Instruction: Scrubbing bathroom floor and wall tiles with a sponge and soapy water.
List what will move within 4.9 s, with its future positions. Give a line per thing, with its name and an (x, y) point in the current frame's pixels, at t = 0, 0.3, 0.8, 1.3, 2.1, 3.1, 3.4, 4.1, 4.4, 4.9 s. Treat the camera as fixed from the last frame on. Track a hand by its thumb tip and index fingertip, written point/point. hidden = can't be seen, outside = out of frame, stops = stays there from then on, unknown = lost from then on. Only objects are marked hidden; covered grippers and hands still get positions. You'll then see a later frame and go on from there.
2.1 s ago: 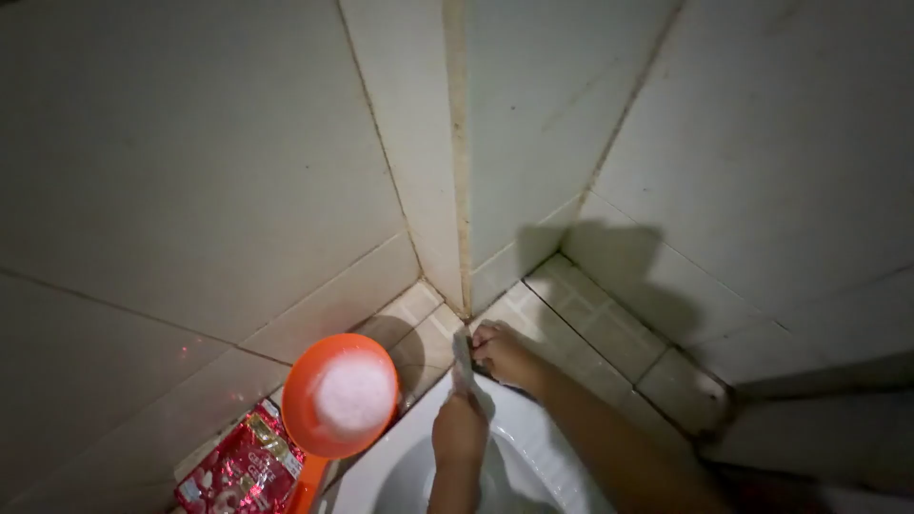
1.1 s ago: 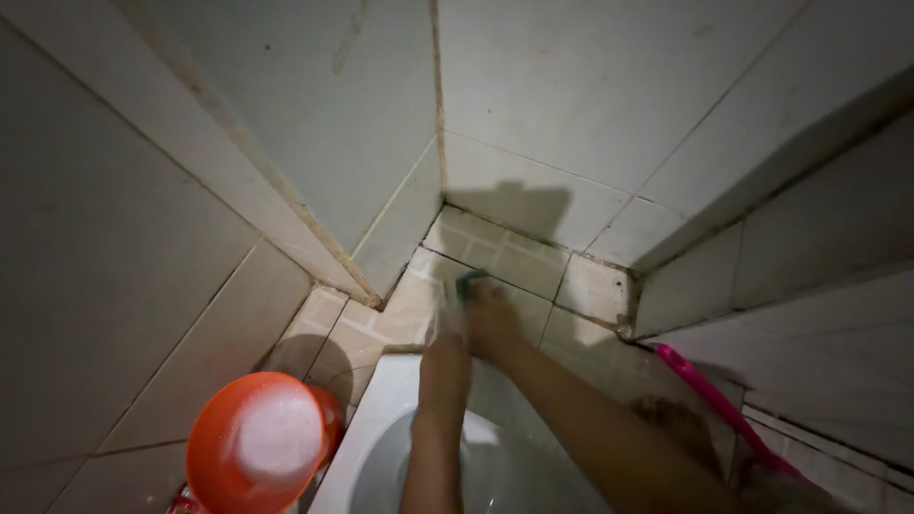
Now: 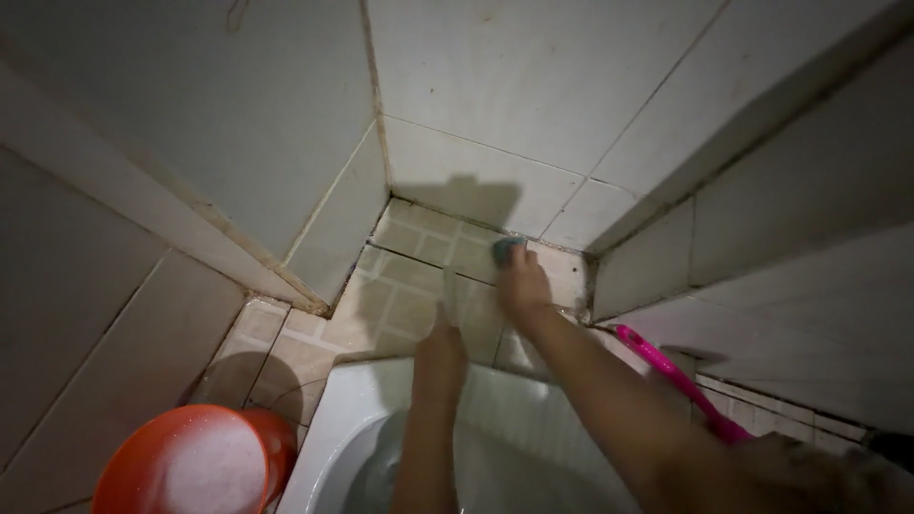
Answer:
teal scouring pad: (507, 251) (513, 282) (547, 256) (545, 262) (577, 266) (559, 279) (558, 308) (554, 303) (524, 249) (510, 245)
clear water hose: (448, 303) (472, 301) (486, 311) (495, 301) (496, 295) (491, 304) (494, 299) (486, 299) (481, 294) (477, 292)
left hand: (452, 330)/(439, 303) (487, 329)/(477, 327) (490, 332)/(482, 307) (500, 328)/(500, 327) (499, 320)/(488, 293) (492, 326)/(481, 295) (495, 320)/(483, 295) (488, 319)/(476, 292) (481, 316)/(472, 295) (478, 316)/(468, 295)
right hand: (509, 282)/(512, 273) (510, 324)/(518, 312) (542, 287)/(548, 276) (543, 297)/(553, 282) (555, 301)/(565, 294) (541, 305)/(551, 300) (540, 327)/(553, 318) (537, 322)/(542, 318) (519, 282)/(522, 274) (523, 271)/(524, 258)

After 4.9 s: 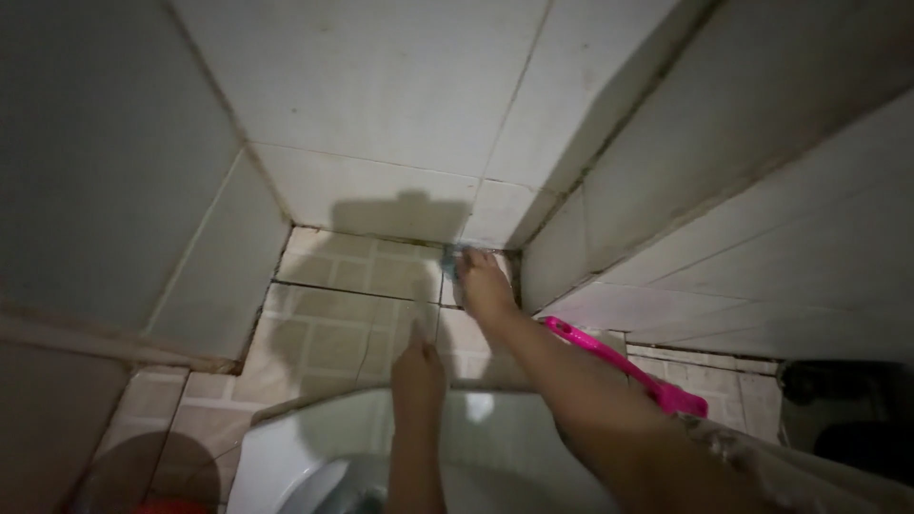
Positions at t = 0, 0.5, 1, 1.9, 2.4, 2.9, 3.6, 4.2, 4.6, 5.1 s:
teal scouring pad: (456, 260) (482, 358) (483, 354) (497, 361) (534, 365) (462, 348) (414, 316) (301, 339) (299, 316) (296, 289)
clear water hose: (424, 318) (413, 331) (437, 338) (441, 355) (440, 360) (420, 356) (367, 355) (306, 354) (274, 352) (294, 335)
left hand: (428, 344)/(416, 321) (423, 354)/(406, 329) (449, 361)/(450, 364) (451, 381)/(440, 362) (454, 378)/(452, 375) (429, 380)/(415, 359) (379, 383)/(375, 376) (320, 383)/(323, 380) (289, 374)/(281, 360) (309, 358)/(307, 349)
right hand: (472, 286)/(472, 271) (482, 347)/(478, 353) (493, 343)/(479, 350) (507, 355)/(492, 363) (539, 356)/(527, 361) (480, 346)/(453, 340) (431, 349)/(413, 316) (325, 379)/(324, 325) (289, 385)/(285, 341) (312, 337)/(303, 284)

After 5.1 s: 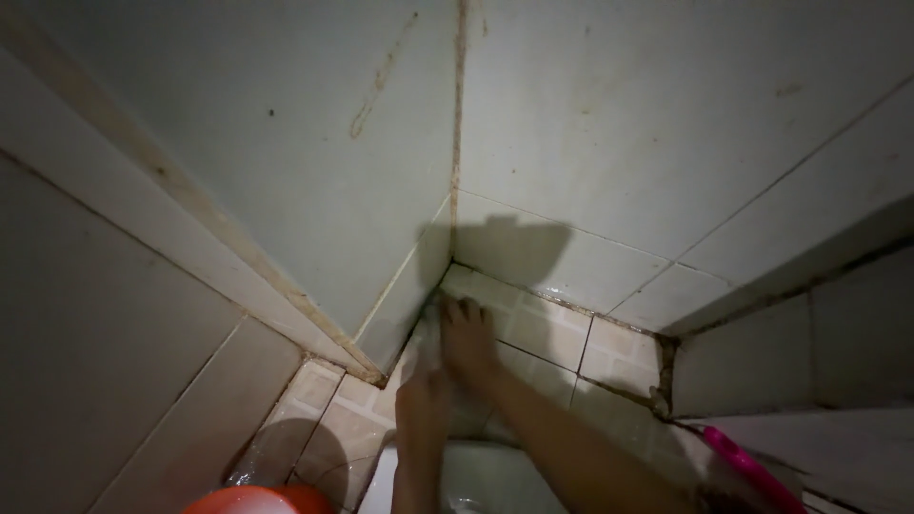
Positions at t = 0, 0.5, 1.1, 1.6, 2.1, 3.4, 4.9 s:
teal scouring pad: (434, 307) (447, 273) (439, 297) (443, 323) (426, 385) (290, 449) (320, 458)
clear water hose: (428, 350) (423, 349) (428, 350) (424, 366) (400, 416) hidden outside
orange water dipper: (254, 503) (254, 503) (254, 503) (254, 503) (254, 503) (254, 503) outside
left hand: (440, 375)/(435, 365) (431, 375)/(417, 342) (439, 374)/(423, 347) (438, 390)/(414, 353) (425, 457)/(402, 427) unknown
right hand: (440, 355)/(440, 304) (458, 302)/(459, 288) (447, 332)/(448, 295) (445, 358)/(442, 317) (446, 402)/(424, 379) (298, 458)/(309, 449) outside

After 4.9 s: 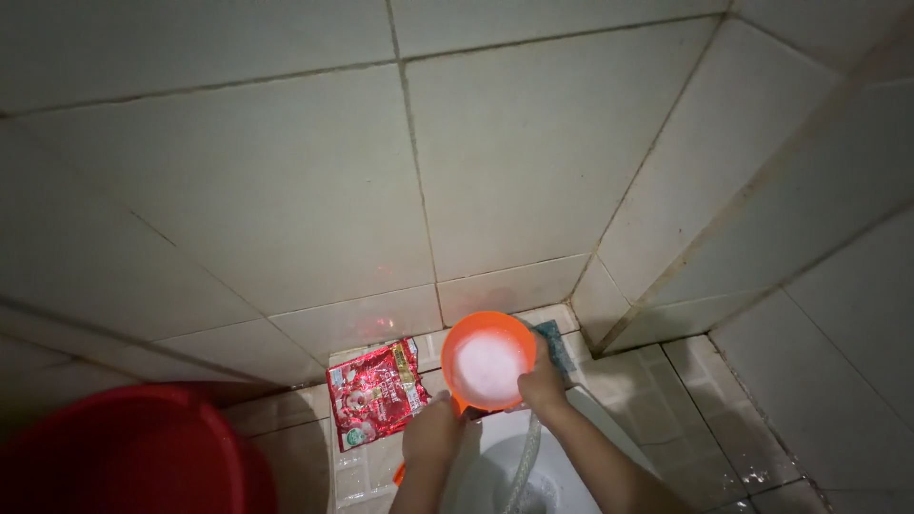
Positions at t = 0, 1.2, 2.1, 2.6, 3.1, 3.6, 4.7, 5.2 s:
teal scouring pad: (553, 347) (553, 347) (553, 347) (553, 347) (553, 347) (553, 347) (461, 375) (505, 364)
clear water hose: (528, 454) (528, 454) (528, 454) (528, 454) (528, 454) (559, 404) (464, 420) (470, 414)
orange water dipper: (488, 361) (668, 364) (762, 405) (783, 410) stops
left hand: (465, 420)/(447, 408) (646, 419)/(626, 405) (731, 438)/(710, 415) (657, 385)/(631, 382) (516, 396)/(502, 386) (556, 437)/(552, 412) (477, 454)/(467, 426) (484, 460)/(469, 428)
right hand: (527, 378)/(528, 331) (730, 384)/(726, 343) (861, 428)/(875, 392) (714, 383)/(710, 353) (572, 390)/(560, 364) (593, 394)/(585, 369) (469, 391)/(465, 384) (504, 388)/(505, 372)

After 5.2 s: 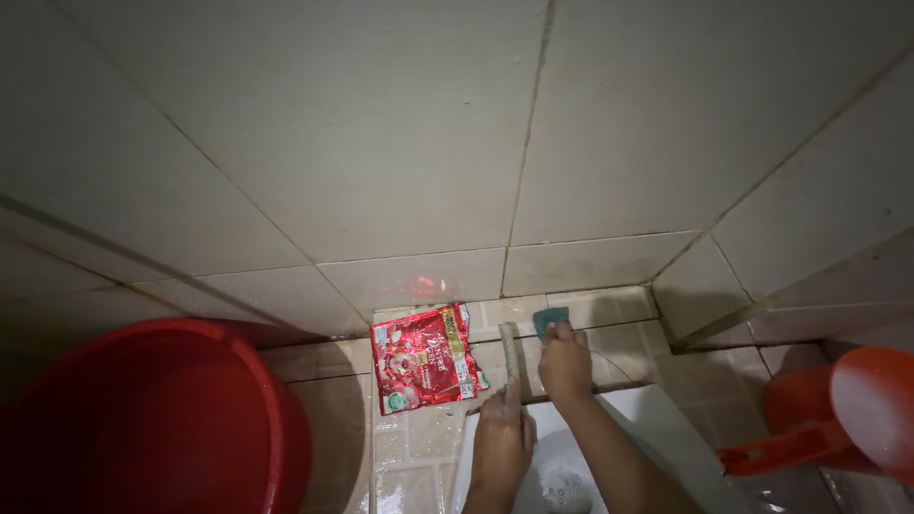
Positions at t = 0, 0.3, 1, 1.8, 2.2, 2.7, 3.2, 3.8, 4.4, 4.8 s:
teal scouring pad: (551, 323) (519, 327) (542, 366) (497, 355) (569, 324) (570, 312) (484, 306) (508, 289) (515, 266) (524, 283)
clear water hose: (511, 367) (511, 368) (490, 360) (486, 362) (499, 357) (511, 347) (492, 331) stops
left hand: (523, 415)/(511, 381) (520, 416)/(506, 378) (500, 396)/(483, 358) (502, 391)/(485, 358) (504, 389)/(489, 356) (506, 390)/(498, 345) (504, 377)/(487, 338) (498, 375)/(487, 333) stops
right hand: (548, 347)/(549, 330) (521, 344)/(524, 344) (559, 375)/(550, 367) (506, 379)/(505, 377) (572, 343)/(566, 329) (564, 329)/(565, 323) (488, 301)/(494, 306) (515, 289)/(519, 290) (523, 264)/(534, 268) (530, 277)/(536, 276)

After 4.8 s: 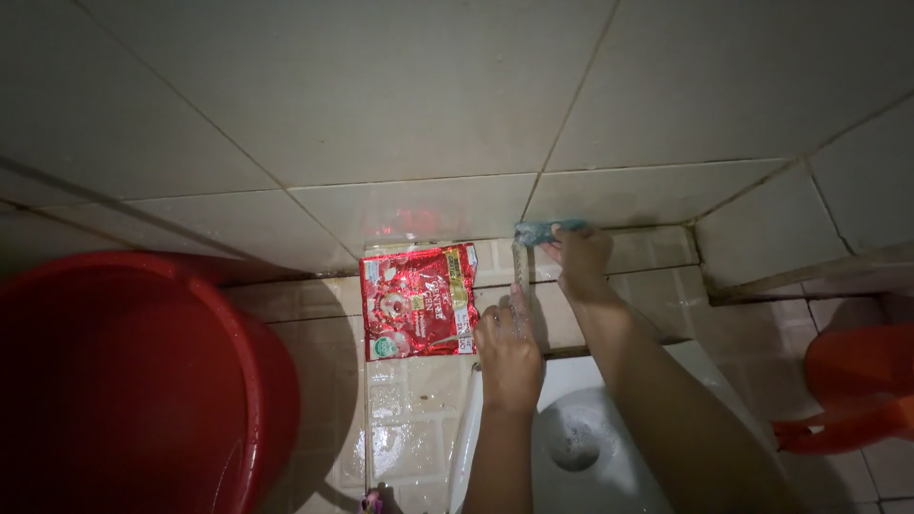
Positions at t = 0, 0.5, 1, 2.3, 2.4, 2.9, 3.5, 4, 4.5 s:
teal scouring pad: (548, 233) (550, 233) (541, 229) (574, 254) (535, 258) (519, 268) stops
clear water hose: (521, 286) (522, 284) (521, 283) (524, 290) (519, 288) (519, 294) (459, 310) (423, 366) (434, 333)
red detergent pouch: (418, 301) (418, 301) (418, 301) (418, 301) (418, 301) (418, 301) (431, 296) stops
left hand: (522, 334)/(511, 285) (524, 337)/(512, 289) (523, 335)/(511, 287) (530, 331)/(511, 288) (532, 331)/(511, 290) (485, 310)/(486, 301) (404, 321)/(387, 305) (410, 302)/(383, 310) (405, 303)/(395, 297)
right hand: (555, 227)/(562, 225) (556, 233)/(565, 228) (548, 225)/(557, 225) (567, 270)/(572, 259) (537, 277)/(538, 265) (529, 296)/(526, 278) (467, 333)/(445, 281) (431, 394)/(413, 346) (447, 372)/(425, 318)

